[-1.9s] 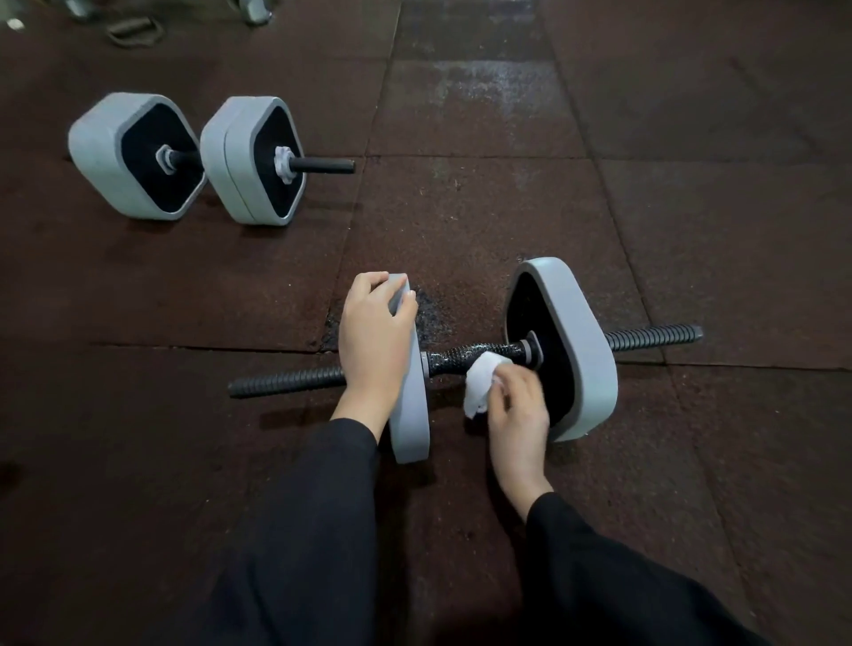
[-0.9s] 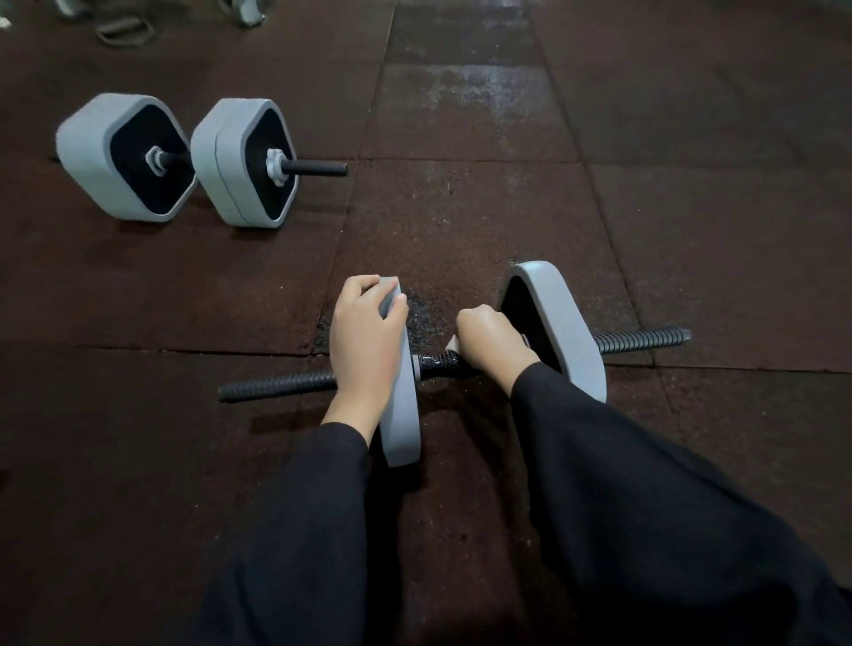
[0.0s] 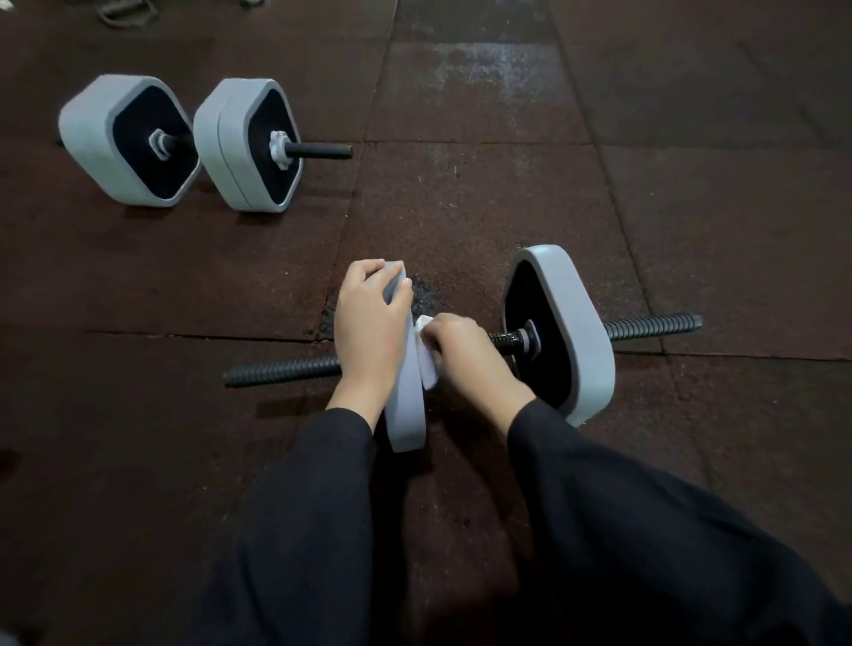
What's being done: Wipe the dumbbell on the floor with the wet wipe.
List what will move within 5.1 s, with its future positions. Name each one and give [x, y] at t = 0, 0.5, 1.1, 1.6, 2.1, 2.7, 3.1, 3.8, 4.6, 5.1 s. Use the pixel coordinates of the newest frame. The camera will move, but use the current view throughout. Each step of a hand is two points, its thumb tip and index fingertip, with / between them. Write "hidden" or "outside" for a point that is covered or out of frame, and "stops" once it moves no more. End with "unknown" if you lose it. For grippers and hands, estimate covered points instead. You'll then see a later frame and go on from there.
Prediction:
white wet wipe: [426, 352] [491, 347] [432, 353] [464, 352] [534, 270] hidden hidden outside outside outside
left hand: [400, 273]/[394, 257] [400, 272]/[395, 255] [400, 275]/[395, 256] [399, 274]/[396, 259] [420, 230]/[440, 249] unknown
right hand: [440, 344]/[432, 355] [514, 356]/[499, 357] [443, 390]/[435, 377] [489, 354]/[474, 349] [571, 226]/[544, 242] unknown

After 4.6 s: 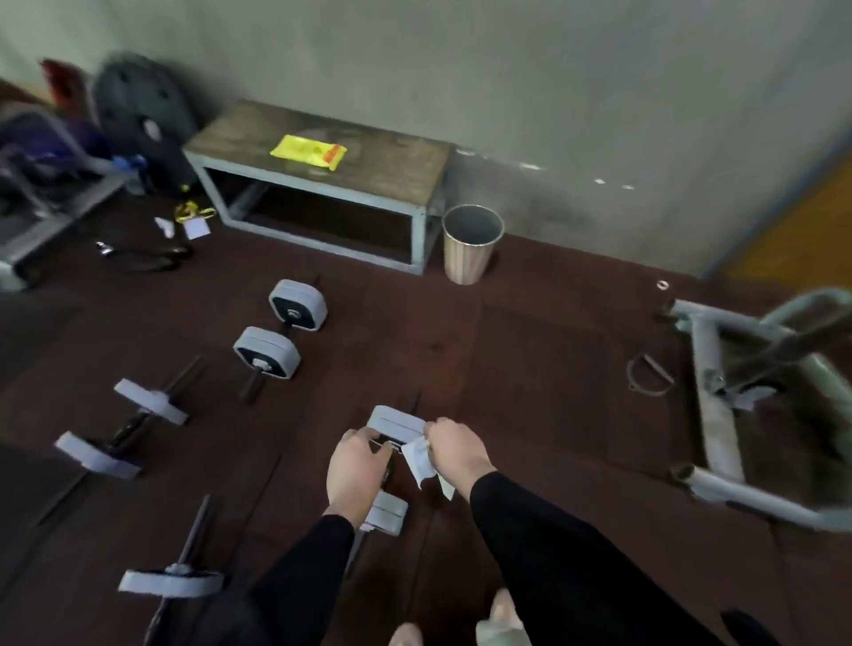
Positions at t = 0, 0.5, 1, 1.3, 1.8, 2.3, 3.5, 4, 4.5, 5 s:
white wet wipe: [421, 461] [417, 415] [414, 423] [402, 443] [379, 481] [375, 485] [368, 485] [373, 487] [381, 482] [386, 458]
left hand: [387, 439]/[376, 431] [378, 423]/[368, 431] [372, 442]/[373, 451] [372, 463]/[375, 469] [359, 484]/[352, 486] stops
right hand: [440, 435]/[432, 430] [425, 385]/[415, 391] [423, 405]/[411, 404] [409, 424]/[402, 428] [383, 471]/[370, 472] [387, 489]/[372, 487] [370, 483]/[365, 480] [372, 479]/[370, 482] [394, 481]/[381, 483] [393, 457]/[392, 463]

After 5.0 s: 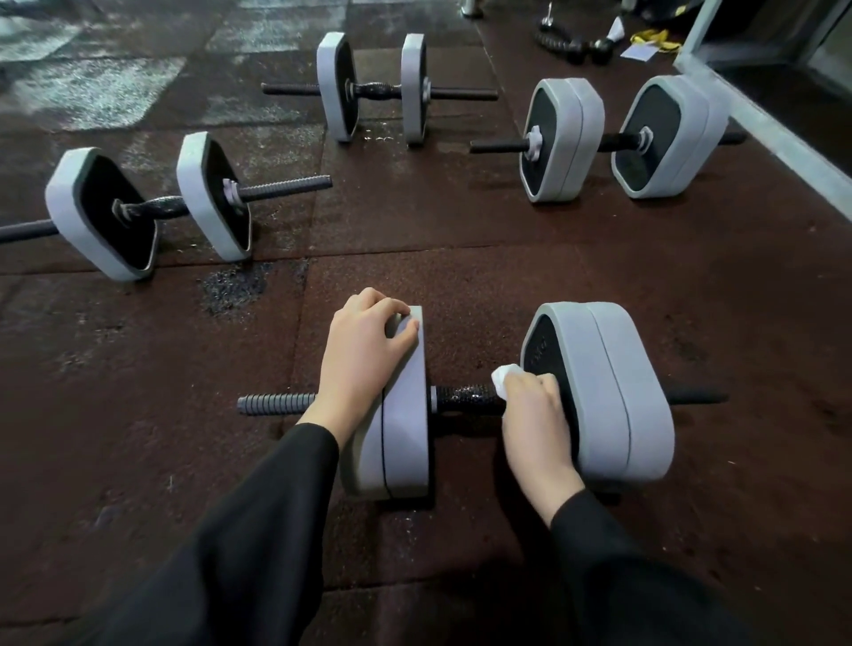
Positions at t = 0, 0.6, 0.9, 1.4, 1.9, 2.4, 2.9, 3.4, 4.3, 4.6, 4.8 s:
white wet wipe: [505, 380] [466, 382] [440, 388] [436, 379] [447, 413] [500, 412] hidden hidden [448, 391] [437, 390] [438, 390]
right hand: [518, 400]/[501, 398] [477, 379]/[467, 383] [453, 379]/[446, 383] [441, 391]/[432, 398] [457, 432]/[449, 424] [519, 426]/[504, 423] [526, 371]/[511, 361] [526, 374]/[510, 365] [467, 386]/[454, 389] [454, 390]/[444, 410] [467, 402]/[448, 399]

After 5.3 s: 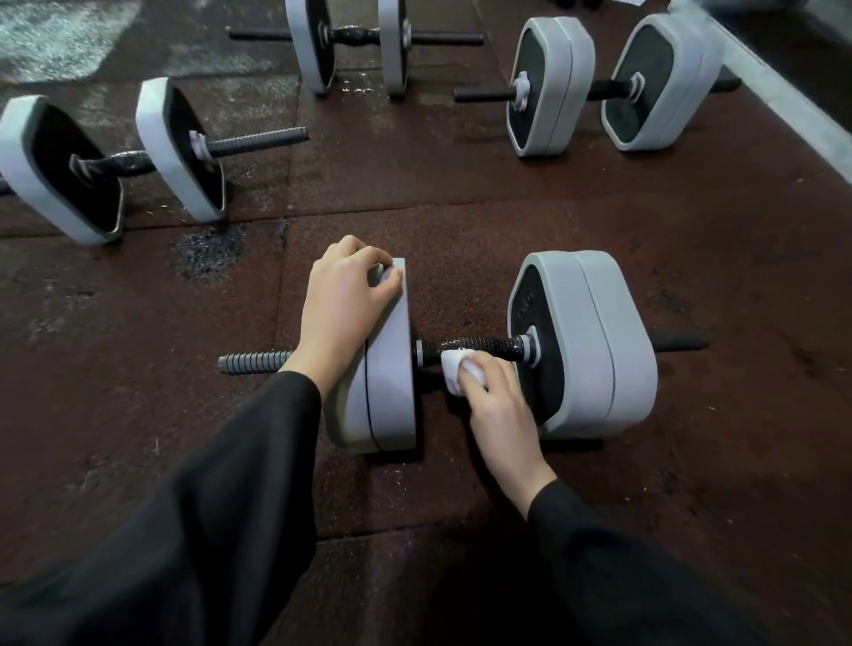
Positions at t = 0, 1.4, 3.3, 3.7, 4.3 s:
dumbbell with four gray square plates: [471, 349] [473, 351] hidden [484, 351] [485, 334]
left hand: [392, 264]/[386, 259] [419, 283]/[348, 246] unknown
right hand: [473, 389]/[463, 379] [563, 272]/[619, 288] unknown

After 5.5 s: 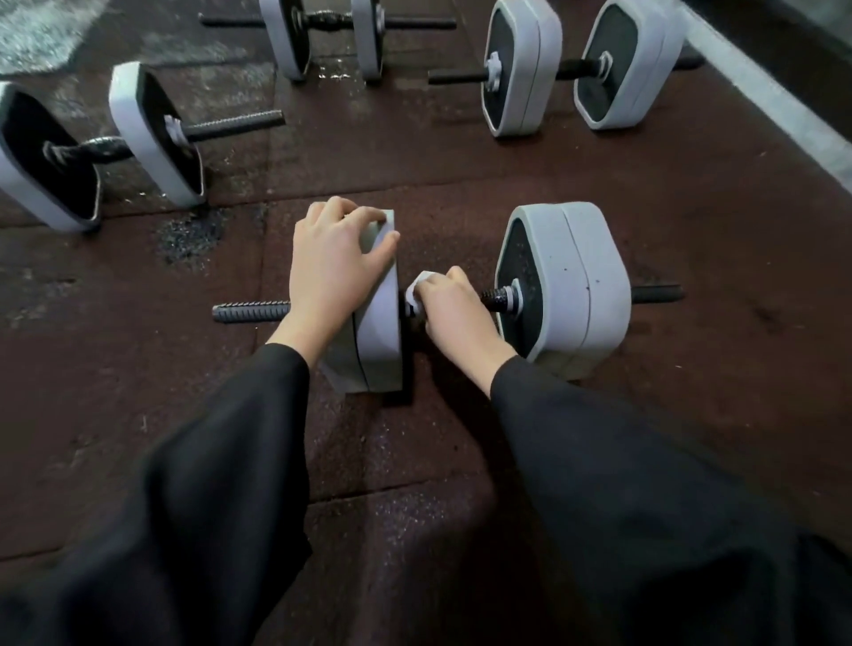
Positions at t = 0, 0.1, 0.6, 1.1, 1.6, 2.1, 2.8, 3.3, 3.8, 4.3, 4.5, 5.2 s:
white wet wipe: [419, 289] [417, 293] [422, 289] [453, 281] [434, 279] hidden hidden [456, 278] [420, 286] [419, 302] [426, 319] [485, 310]
right hand: [434, 300]/[415, 309] [430, 306]/[415, 312] [435, 299]/[418, 311] [469, 284]/[448, 289] [444, 300]/[431, 295] [490, 280]/[479, 272] [503, 289]/[489, 290] [452, 317]/[442, 338] [426, 295]/[416, 290] [425, 341]/[418, 326] [425, 335]/[421, 311] [489, 327]/[484, 310]

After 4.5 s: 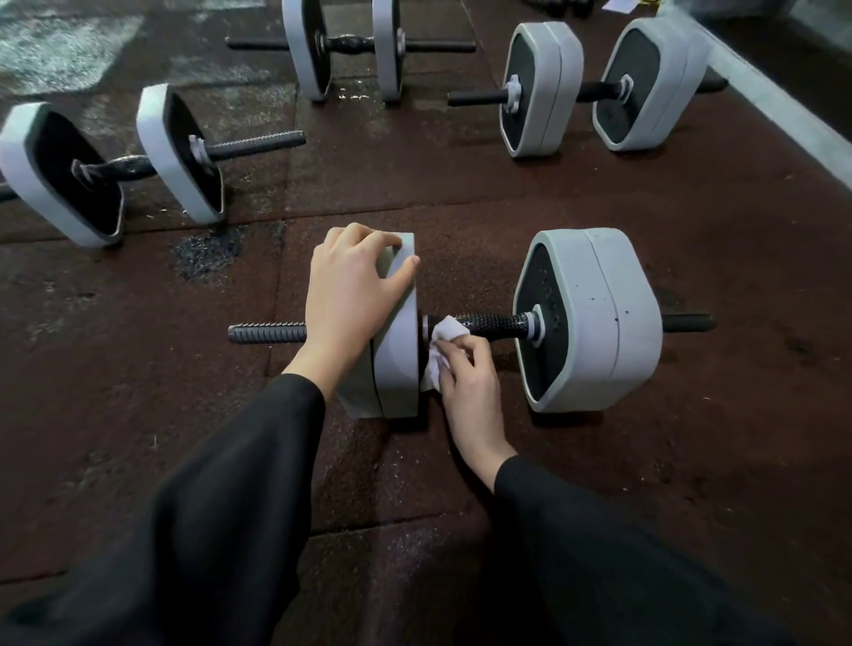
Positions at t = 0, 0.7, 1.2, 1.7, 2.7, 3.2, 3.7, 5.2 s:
white wet wipe: [443, 344] [505, 336] [539, 342] [582, 219] hidden hidden [715, 341] [765, 522]
dumbbell with four gray square plates: [479, 326] [479, 326] [479, 326] [477, 328] [495, 434] [491, 387] [489, 400] [501, 476]
left hand: [409, 251]/[393, 239] [410, 249]/[395, 237] [412, 251]/[394, 237] [424, 271]/[356, 214] [438, 525]/[339, 472] [427, 440]/[348, 377] [437, 474]/[349, 396] [420, 577]/[367, 489]
right hand: [442, 360]/[439, 335] [508, 354]/[504, 335] [492, 303]/[484, 299] [567, 248]/[566, 239] [663, 529]/[667, 471] [667, 477]/[650, 428] [645, 360]/[693, 322] [677, 545]/[721, 502]

